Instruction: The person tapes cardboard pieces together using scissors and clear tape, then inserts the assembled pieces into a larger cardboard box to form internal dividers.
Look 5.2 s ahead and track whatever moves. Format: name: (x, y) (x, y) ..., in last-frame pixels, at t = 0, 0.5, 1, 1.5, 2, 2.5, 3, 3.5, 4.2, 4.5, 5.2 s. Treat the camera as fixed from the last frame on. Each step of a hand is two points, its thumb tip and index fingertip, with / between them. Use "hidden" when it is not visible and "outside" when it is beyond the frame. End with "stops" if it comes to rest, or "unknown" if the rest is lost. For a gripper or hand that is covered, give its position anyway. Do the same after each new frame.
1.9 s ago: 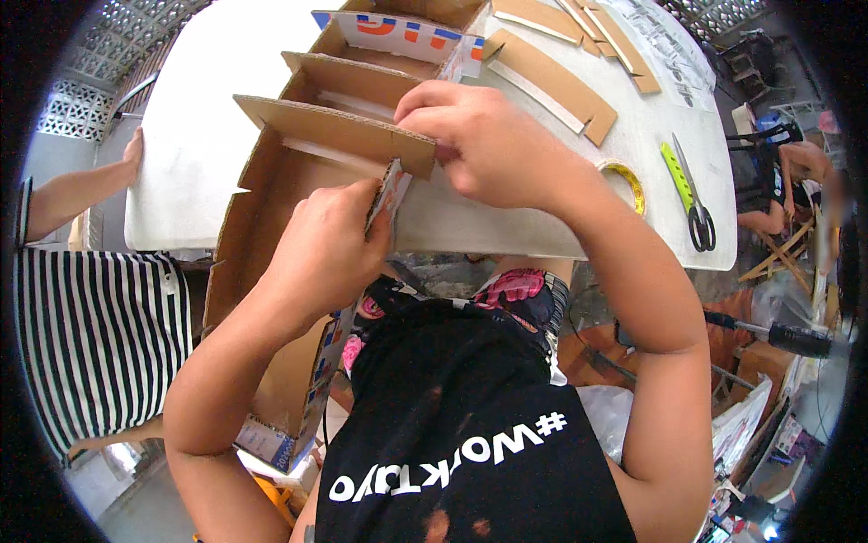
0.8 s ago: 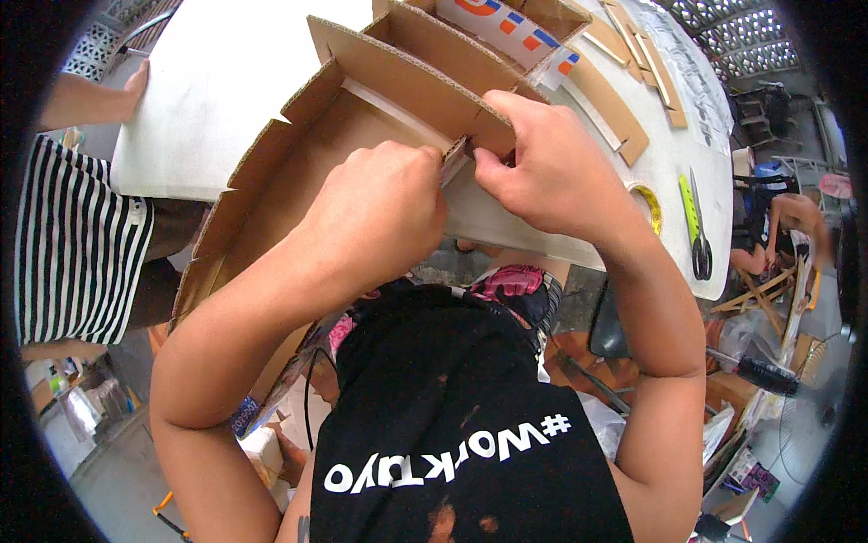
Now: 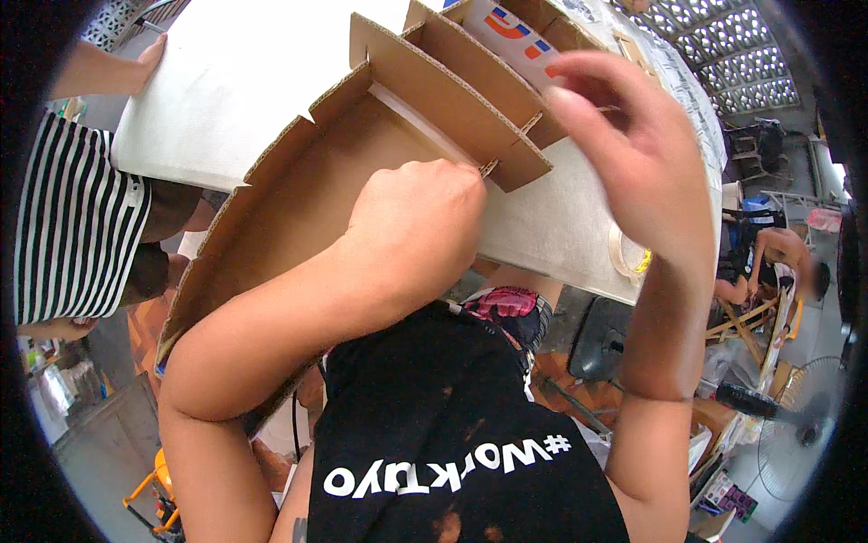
long open cardboard box: (393, 152) (389, 168) (387, 228) (348, 155) (354, 153) (360, 167) (362, 173) (363, 161) (374, 173) (377, 162) (367, 244)
slotted cardboard divider: (445, 102) (418, 84) (411, 85) (413, 86) (417, 94) (407, 87) (402, 92) (403, 90) (398, 96) (395, 91) (391, 96)
left hand: (446, 213)/(437, 209) (455, 244)/(457, 212) (413, 143)/(425, 162) (437, 164)/(444, 151) (439, 188)/(451, 145) (448, 210)/(462, 155) (449, 208)/(466, 154) (449, 202)/(453, 177) (416, 272)/(451, 216) (392, 267)/(369, 258) (388, 171)/(379, 169)
right hand: (541, 107)/(545, 84) (444, 115)/(477, 110) (438, 103)/(470, 106) (432, 104)/(459, 111) (397, 79)/(442, 84) (405, 91)/(434, 99) (405, 97)/(434, 102) (398, 91)/(424, 97) (400, 101)/(433, 113) (395, 100)/(429, 110) (383, 95)/(411, 105)

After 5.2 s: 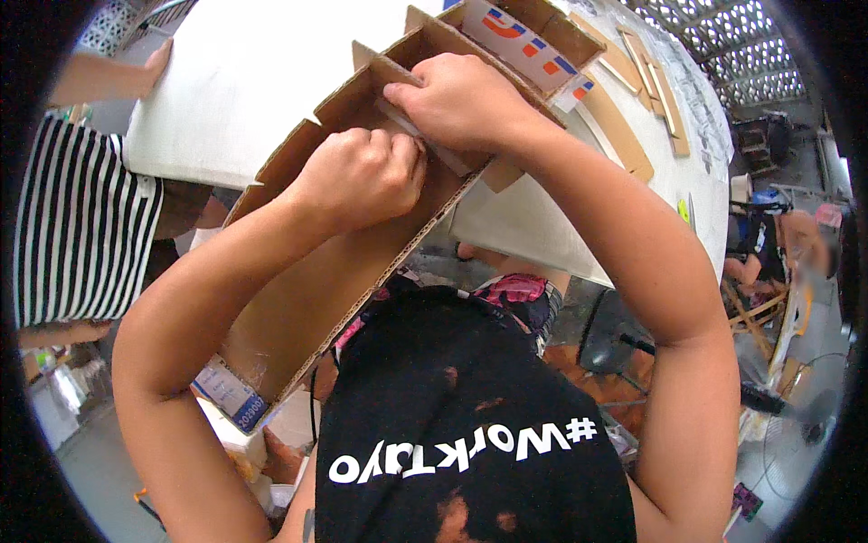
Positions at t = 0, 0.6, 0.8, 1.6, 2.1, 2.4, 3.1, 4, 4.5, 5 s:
long open cardboard box: (380, 233) (368, 223) (365, 223) (394, 201) (409, 182) (400, 168) (426, 173) (413, 210) (416, 196) (402, 188)
slotted cardboard divider: (400, 92) (383, 82) (380, 84) (409, 109) (452, 118) (420, 107) (452, 154) (431, 118) stops
left hand: (399, 164)/(391, 162) (395, 163)/(390, 158) (393, 158)/(388, 155) (408, 31)/(401, 45) (410, 32)/(413, 34) (406, 41)/(406, 34) (481, 41)/outside (395, 181)/(420, 160) (392, 179)/(421, 148) (353, 183)/(377, 128)
right hand: (393, 91)/(420, 100) (386, 92)/(416, 107) (396, 99)/(413, 106) (414, 98)/(441, 104) (360, 65)/(378, 31) (427, 78)/(444, 78) (486, 232)/(494, 208) (487, 196)/(511, 200) stops

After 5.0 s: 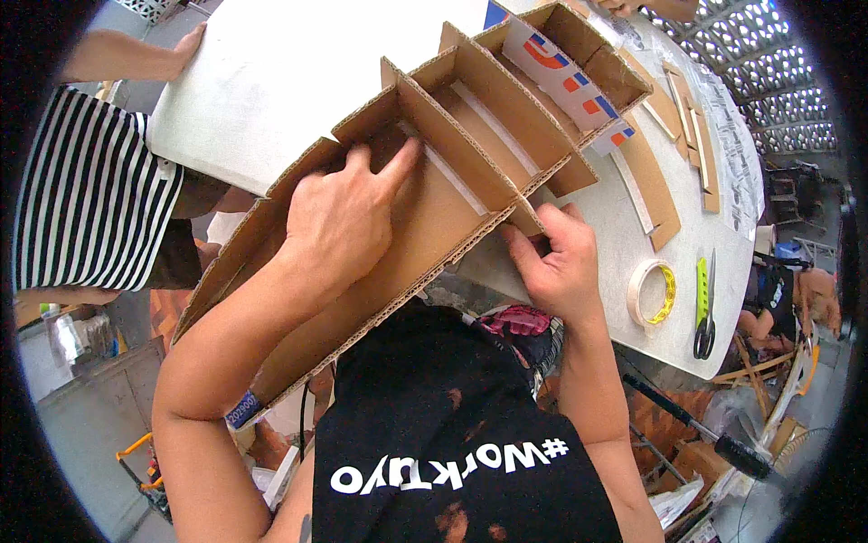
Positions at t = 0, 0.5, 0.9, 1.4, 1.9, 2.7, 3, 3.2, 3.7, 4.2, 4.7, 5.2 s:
long open cardboard box: (420, 210) (434, 210) (429, 193) (427, 181) (417, 208) (385, 175) (392, 151) (392, 151) (392, 151) (392, 151) (420, 124) (409, 137)
slotted cardboard divider: (458, 147) (462, 149) (458, 151) (458, 144) (458, 152) (444, 143) (444, 143) (444, 143) (444, 143) (444, 143) (449, 137) (398, 155)
left hand: (368, 204)/(399, 149) (395, 223)/(430, 158) (407, 238)/(455, 198) (416, 230)/(454, 193) (374, 200)/(409, 140) (345, 189)/(343, 135) (348, 204)/(367, 140) (376, 56)/(414, 29) (505, 11)/outside outside outside outside
right hand: (506, 235)/(527, 244) (504, 231)/(522, 238) (510, 234)/(526, 239) (512, 227)/(524, 229) (503, 228)/(519, 233) (630, 200)/(655, 178) (626, 226)/(658, 179) (621, 214)/(649, 179) (545, 255)/(573, 231) (545, 234)/(580, 199) (442, 207)/(452, 147) (404, 238)/(416, 157)

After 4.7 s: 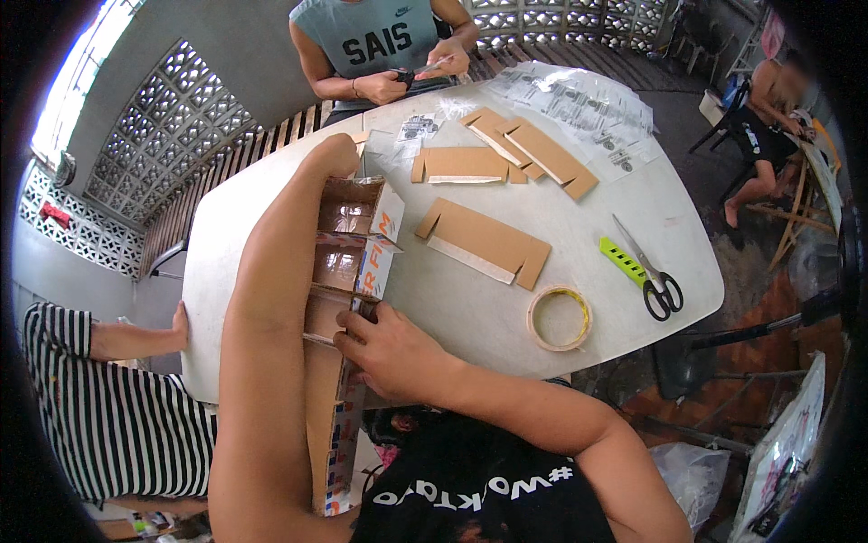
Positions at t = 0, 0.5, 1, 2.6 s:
long open cardboard box: (330, 326) (319, 344) (297, 373) (297, 373)
slotted cardboard divider: (323, 341) (305, 366) (291, 352) hidden
slotted cardboard divider: (358, 144) (355, 143) (346, 130) (294, 356)
left hand: (344, 169)/(339, 167) (353, 130)/(348, 137) (326, 172)/(313, 168) (271, 413)/(201, 325)
right hand: (362, 371)/(340, 338) (355, 400)/(326, 355) (388, 211)/(402, 180) (365, 326)/(361, 298)

